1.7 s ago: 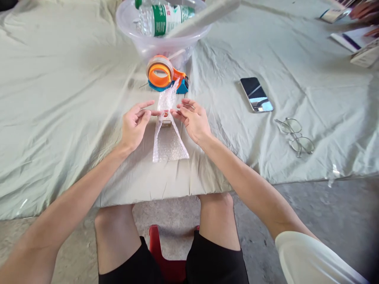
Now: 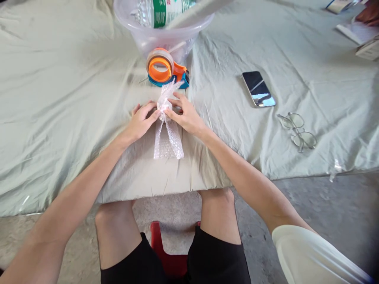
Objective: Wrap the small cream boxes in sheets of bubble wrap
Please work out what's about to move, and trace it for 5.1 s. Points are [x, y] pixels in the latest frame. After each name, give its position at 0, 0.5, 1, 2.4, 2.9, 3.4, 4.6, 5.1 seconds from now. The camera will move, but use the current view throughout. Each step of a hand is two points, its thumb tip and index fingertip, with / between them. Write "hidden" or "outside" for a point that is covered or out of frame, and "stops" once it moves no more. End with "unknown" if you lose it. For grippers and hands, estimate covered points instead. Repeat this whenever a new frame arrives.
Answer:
sheet of bubble wrap: [168, 122] [168, 119] [169, 123] [159, 121] [156, 113] [158, 110] [160, 112] [163, 113]
left hand: [160, 109]/[162, 109] [164, 114]/[159, 92] [164, 113]/[160, 90] [156, 122]/[165, 110] [160, 118]/[158, 109] [163, 113]/[156, 107] [162, 106]/[156, 108] [156, 108]/[161, 102]

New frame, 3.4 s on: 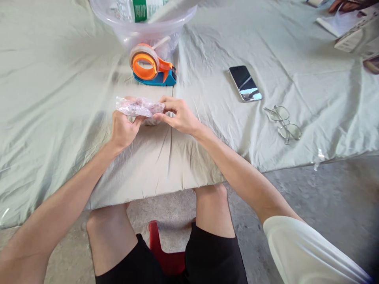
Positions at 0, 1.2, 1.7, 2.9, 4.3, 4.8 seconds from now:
sheet of bubble wrap: [143, 109] [146, 111] [149, 111] [150, 115] [149, 118] [150, 119]
left hand: [149, 112]/[141, 106] [146, 104]/[142, 106] [140, 106]/[146, 99] [154, 124]/[145, 107] [152, 122]/[142, 121] [148, 118]/[139, 120]
right hand: [147, 112]/[155, 116] [146, 107]/[147, 107] [149, 109]/[148, 109] [147, 129]/[142, 105] [146, 121]/[144, 118] [191, 56]/[177, 60]

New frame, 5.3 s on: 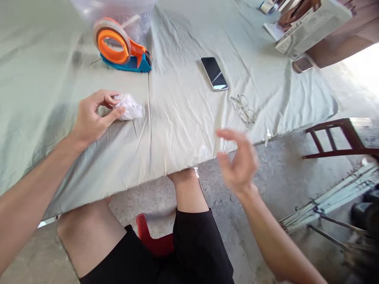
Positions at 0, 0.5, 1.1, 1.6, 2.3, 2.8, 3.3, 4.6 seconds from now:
sheet of bubble wrap: [127, 107] [128, 107] [129, 107] [120, 110] [127, 106] [130, 106] stops
strip of clear tape: [200, 159] [201, 157] [200, 143] [167, 123] [124, 97] [128, 93] [125, 97] [125, 98]
left hand: [124, 107]/[117, 108] [126, 114]/[116, 105] [125, 106]/[118, 106] [125, 108]/[122, 107] [130, 108]/[119, 107] [131, 111]/[121, 109] [131, 109]/[122, 109] [132, 110]/[126, 95]
right hand: [219, 148]/[219, 129] [200, 167]/[195, 170] [208, 133]/[211, 135] [105, 63]/[87, 59] [125, 89]/[114, 94] [125, 77]/[111, 80] [120, 90]/[114, 96] [122, 91]/[128, 94]

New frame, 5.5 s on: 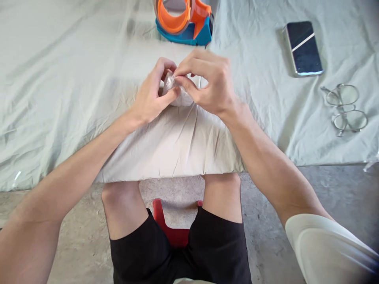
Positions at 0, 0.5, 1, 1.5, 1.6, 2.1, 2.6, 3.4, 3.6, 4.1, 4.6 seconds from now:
left hand: [184, 93]/[178, 80] [182, 88]/[180, 76] [181, 88]/[185, 69] [179, 92]/[184, 70] [179, 94]/[185, 66] [175, 94]/[180, 65] [170, 85]/[179, 61] [178, 92]/[176, 58] [181, 91]/[175, 68] [123, 44]/[141, 28] [173, 80]/[173, 68]
right hand: [173, 77]/[174, 88] [174, 90]/[175, 95] [172, 95]/[175, 98] [175, 76]/[178, 86] [174, 75]/[177, 84] [178, 68]/[192, 71] [176, 82]/[173, 78] [177, 81]/[168, 79] [176, 80]/[167, 76] [210, 49]/[188, 17] [181, 72]/[168, 71]

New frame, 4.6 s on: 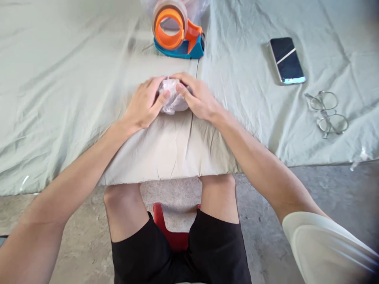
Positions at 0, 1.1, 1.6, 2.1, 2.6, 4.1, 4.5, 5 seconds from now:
sheet of bubble wrap: [172, 95] [172, 96] [168, 92] [164, 94] [163, 96] stops
strip of clear tape: hidden [180, 84] [185, 80] hidden hidden [244, 176] [245, 175] hidden
left hand: [170, 91]/[170, 80] [176, 106]/[178, 84] [171, 90]/[173, 76] [165, 88]/[169, 77] [165, 87]/[169, 78] [164, 91]/[169, 79] [163, 87]/[168, 77] [164, 85]/[162, 82]
right hand: [177, 85]/[166, 83] [183, 71]/[175, 75] [195, 65]/[186, 68] [191, 63]/[187, 41] [232, 27]/[225, 27] [227, 172]/[250, 158] [238, 163]/[253, 152] [158, 82]/[156, 68]

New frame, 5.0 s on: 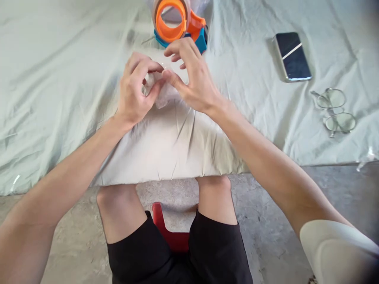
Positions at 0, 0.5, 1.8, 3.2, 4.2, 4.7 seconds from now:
small cream box with red label: hidden hidden [171, 87] [174, 75] [181, 82] [211, 42]
sheet of bubble wrap: [163, 89] [169, 90] [177, 71] [171, 67] [165, 98] [168, 102]
left hand: [164, 76]/[161, 73] [151, 77]/[161, 83] [137, 57]/[145, 32] [146, 92]/[162, 83] [151, 95]/[151, 93] [158, 101]/[164, 79]
right hand: [157, 72]/[155, 57] [161, 90]/[157, 76] [190, 89]/[158, 85] [172, 76]/[179, 74] [181, 76]/[177, 77] [214, 40]/[209, 34]

